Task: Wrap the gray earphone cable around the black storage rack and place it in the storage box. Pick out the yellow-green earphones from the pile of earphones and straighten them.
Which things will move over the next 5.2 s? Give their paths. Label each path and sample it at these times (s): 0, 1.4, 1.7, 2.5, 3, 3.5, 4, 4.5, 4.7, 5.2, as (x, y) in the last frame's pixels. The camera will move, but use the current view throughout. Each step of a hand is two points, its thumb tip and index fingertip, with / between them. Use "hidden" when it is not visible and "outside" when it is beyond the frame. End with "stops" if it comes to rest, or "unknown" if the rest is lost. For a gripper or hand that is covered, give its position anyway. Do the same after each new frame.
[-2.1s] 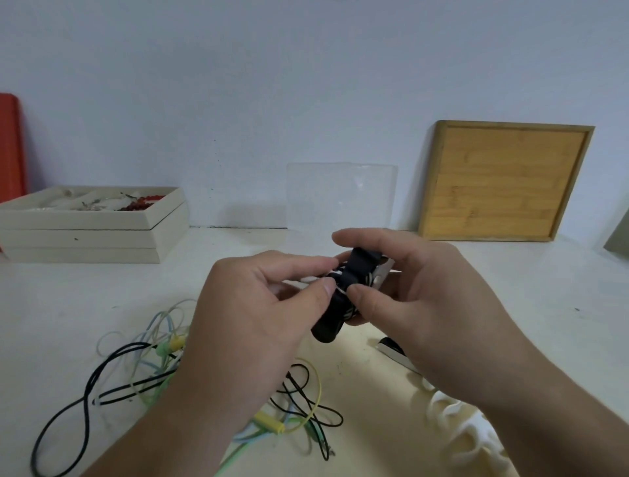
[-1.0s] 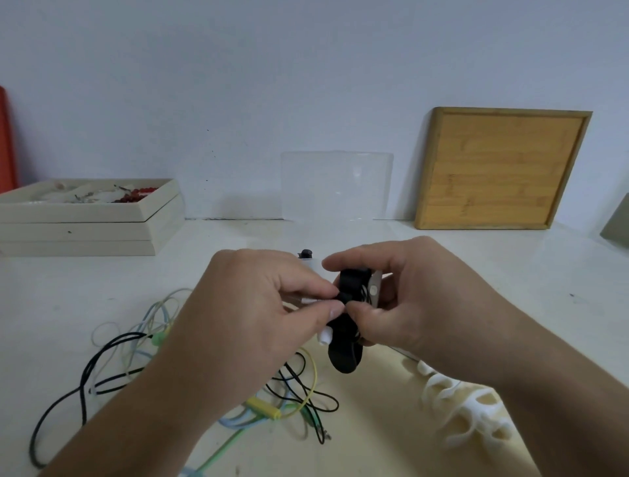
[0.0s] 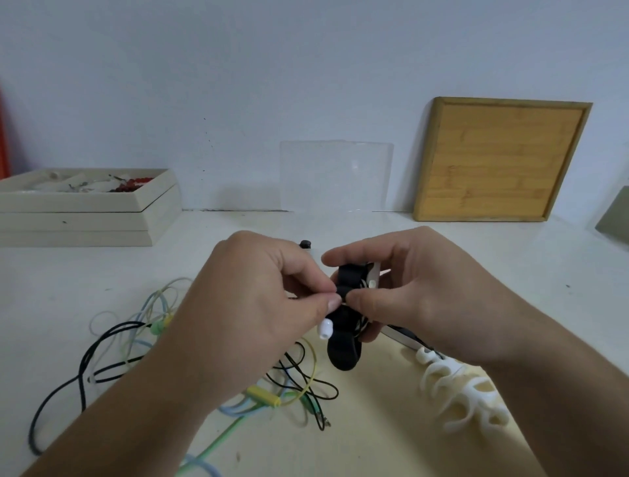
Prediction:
black rack wound with gray earphones: (350, 313) (345, 249) (335, 259) (302, 260) stops
yellow-green earphones: (262, 396) (262, 396) (262, 396) (257, 397) (265, 318) (300, 298) (334, 292) (351, 212) (353, 219) (330, 292)
tangled pile of multicolored earphones: (152, 354) (152, 354) (152, 354) (198, 389) (207, 357) (209, 301) (239, 315) (227, 317) (202, 303) (185, 319)
left hand: (339, 298)/(341, 299) (202, 191)/(189, 158) (199, 195)/(187, 164) (278, 366)/(296, 301) (253, 324)/(249, 308) (196, 225)/(193, 191) (254, 274)/(237, 216) (218, 290)/(223, 269) (214, 276)/(213, 226) (108, 211)/(151, 184)
right hand: (346, 297)/(323, 259) (342, 251)/(340, 241) (346, 238)/(338, 237) (285, 332)/(291, 345) (308, 245)/(300, 270) (293, 295)/(327, 307) (292, 251)/(302, 271) (373, 188)/(379, 219) (370, 207)/(394, 233) (325, 242)/(320, 295)

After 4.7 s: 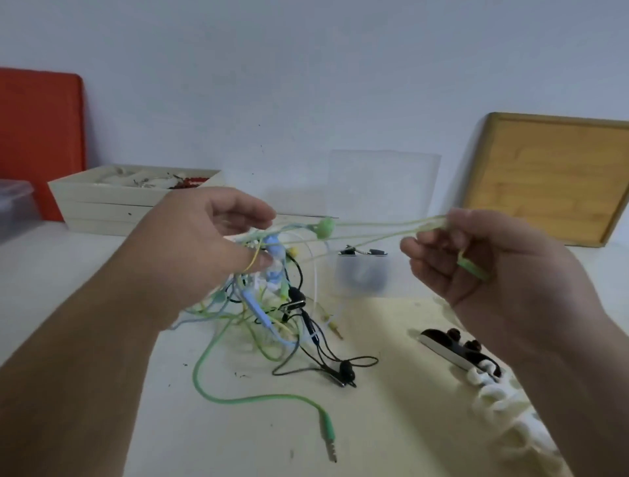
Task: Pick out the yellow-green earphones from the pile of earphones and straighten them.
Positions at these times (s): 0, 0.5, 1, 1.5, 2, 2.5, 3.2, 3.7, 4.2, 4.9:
yellow-green earphones: (418, 231) (390, 302) (431, 256) (398, 235) (403, 303) (448, 268) (332, 297) (364, 319) (385, 342) (414, 306)
tangled pile of multicolored earphones: (270, 300) (255, 314) (290, 346) (292, 316) (308, 351) (282, 324) (291, 338) (295, 311) (296, 330) (282, 324)
left hand: (276, 275)/(279, 228) (197, 208)/(235, 186) (333, 253)/(342, 262) (291, 183)/(306, 197) (367, 285)/(358, 289) (304, 282)/(305, 285) (330, 315)/(323, 289) (298, 240)/(297, 252) (325, 212)/(308, 271) (248, 260)/(259, 262)
right hand: (439, 220)/(465, 248) (385, 252)/(377, 303) (467, 189)/(431, 185) (401, 311)/(407, 297) (381, 241)/(391, 281) (617, 154)/(611, 188) (330, 303)/(334, 322) (357, 286)/(362, 311) (362, 267)/(356, 292) (478, 189)/(488, 197)

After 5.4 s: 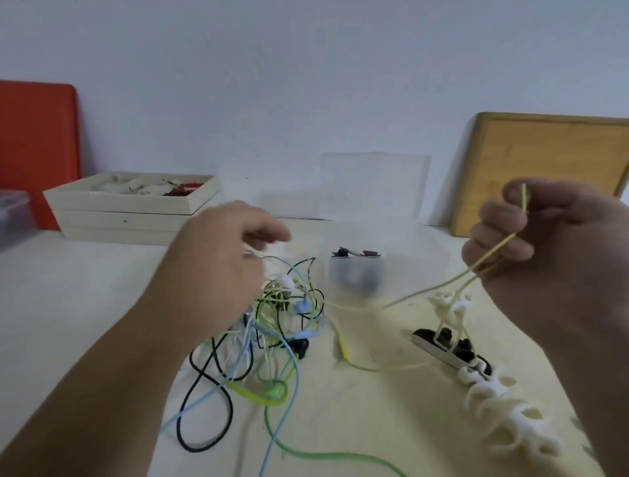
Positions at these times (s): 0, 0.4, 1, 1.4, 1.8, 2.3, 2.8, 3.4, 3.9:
yellow-green earphones: (413, 300) (432, 291) (340, 345) (342, 343) (383, 374) (440, 336) (426, 243) (438, 293) (389, 360)
tangled pile of multicolored earphones: (267, 334) (275, 346) (278, 353) (268, 348) (244, 354) (244, 378) (264, 292) (257, 284) (271, 293)
left hand: (246, 260)/(295, 240) (293, 287)/(309, 280) (324, 307)/(319, 301) (310, 249)/(297, 275) (253, 271)/(251, 271) (292, 292)/(336, 270) (269, 273)/(279, 224) (241, 249)/(253, 248) (228, 255)/(262, 235)
right hand: (518, 190)/(534, 203) (587, 172)/(602, 188) (342, 300)/(323, 273) (335, 300)/(346, 321) (437, 349)/(434, 341) (319, 331)/(327, 326) (444, 196)/(433, 201) (412, 249)/(422, 266) (386, 385)/(372, 336)

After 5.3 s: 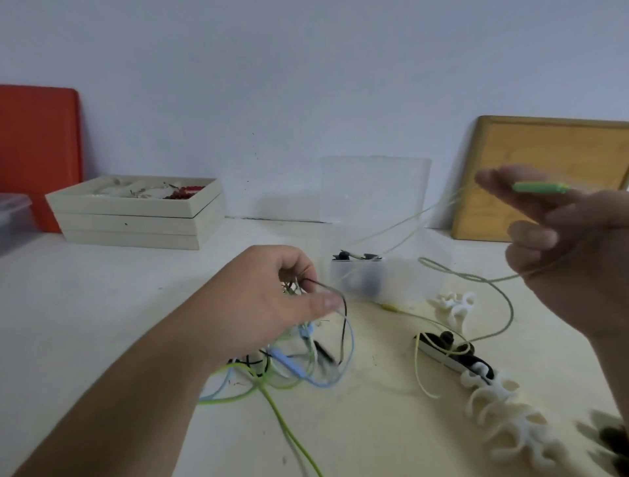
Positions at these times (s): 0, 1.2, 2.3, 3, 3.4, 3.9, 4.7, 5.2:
yellow-green earphones: (462, 266) (391, 276) (392, 303) (388, 305) (390, 309) (376, 327) (378, 308) (393, 296)
tangled pile of multicolored earphones: (280, 349) (300, 359) (295, 343) (286, 342) (289, 340) (282, 339) (265, 350) (261, 354)
left hand: (337, 296)/(311, 294) (348, 307)/(343, 319) (330, 272)/(338, 251) (320, 257)/(306, 261) (287, 248)/(305, 259) (274, 270)/(284, 231) (251, 265)/(282, 269) (267, 291)/(287, 280)
right hand: (553, 215)/(514, 181) (339, 315)/(359, 336) (371, 254)/(381, 268) (385, 250)/(388, 268) (399, 246)/(417, 262) (385, 243)/(410, 267) (399, 234)/(415, 260) (452, 218)/(471, 245)

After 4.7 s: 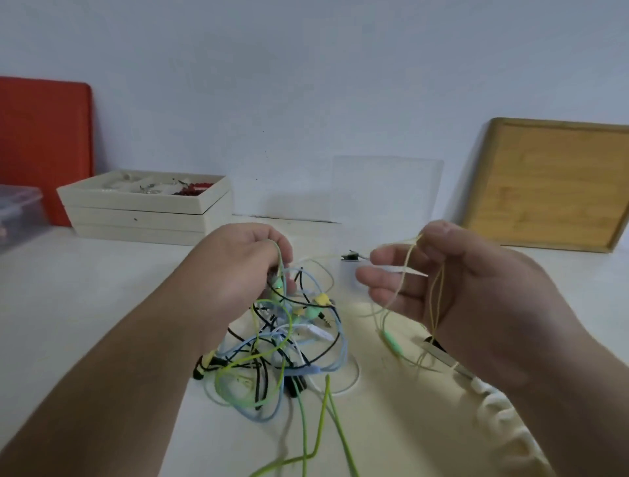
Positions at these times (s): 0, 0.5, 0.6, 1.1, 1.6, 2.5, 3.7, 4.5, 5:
yellow-green earphones: (393, 310) (408, 298) (403, 301) (405, 304) (408, 309) (406, 317) (425, 328) (467, 307) (481, 304)
tangled pile of multicolored earphones: (275, 349) (271, 352) (276, 356) (281, 362) (284, 362) (273, 365) (247, 342) (225, 324) (225, 324)
white earphone storage rack: (516, 447) (516, 447) (516, 447) (516, 447) (516, 447) (516, 447) (516, 447) (516, 447) (490, 410)
left hand: (262, 263)/(295, 267) (278, 290)/(298, 279) (284, 284)/(313, 279) (285, 279)/(309, 284) (299, 266)/(304, 259) (342, 292)/(325, 306) (273, 271)/(301, 215) (396, 270)/(399, 305) (559, 476)/(589, 445)
right hand: (416, 235)/(432, 262) (471, 220)/(493, 249) (447, 229)/(470, 254) (462, 229)/(491, 257) (456, 236)/(483, 255) (437, 233)/(456, 258) (443, 254)/(421, 267) (499, 204)/(495, 215) (524, 215)/(501, 223)

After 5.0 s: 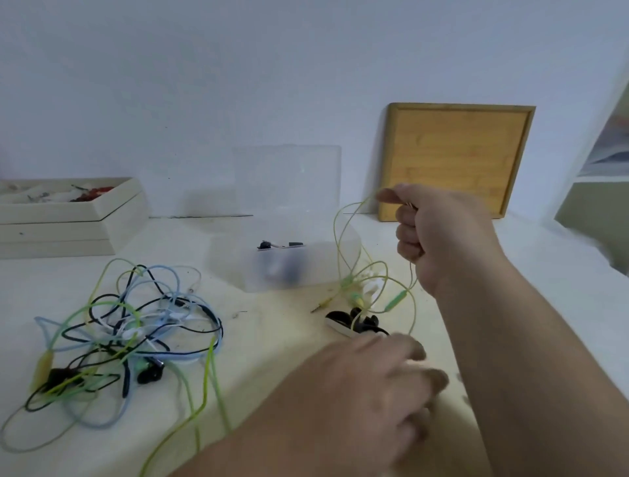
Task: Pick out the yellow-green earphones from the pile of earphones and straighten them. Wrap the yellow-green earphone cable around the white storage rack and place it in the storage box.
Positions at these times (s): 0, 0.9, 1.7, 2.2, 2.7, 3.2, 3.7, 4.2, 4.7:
yellow-green earphones: (369, 275) (336, 265) (263, 301) (280, 302) (278, 304) (343, 260) (357, 269) (291, 271) (298, 268)
white earphone storage rack: (375, 367) (323, 315) (250, 243) (269, 255) (273, 258) (277, 277) (276, 289) (262, 285) (274, 295)
left hand: (416, 414)/(442, 382) (299, 274)/(307, 281) (220, 235)/(229, 231) (253, 243)/(259, 239) (275, 272)/(265, 241) (262, 270)/(277, 249) (263, 291)/(273, 273) (252, 283)/(265, 259) (259, 308)/(273, 272)
right hand: (396, 190)/(377, 199) (342, 183)/(321, 186) (294, 274)/(303, 268) (282, 248)/(284, 265) (271, 238)/(276, 262) (411, 161)/(405, 174) (401, 196)/(397, 205) (272, 278)/(284, 297) (298, 230)/(307, 253)

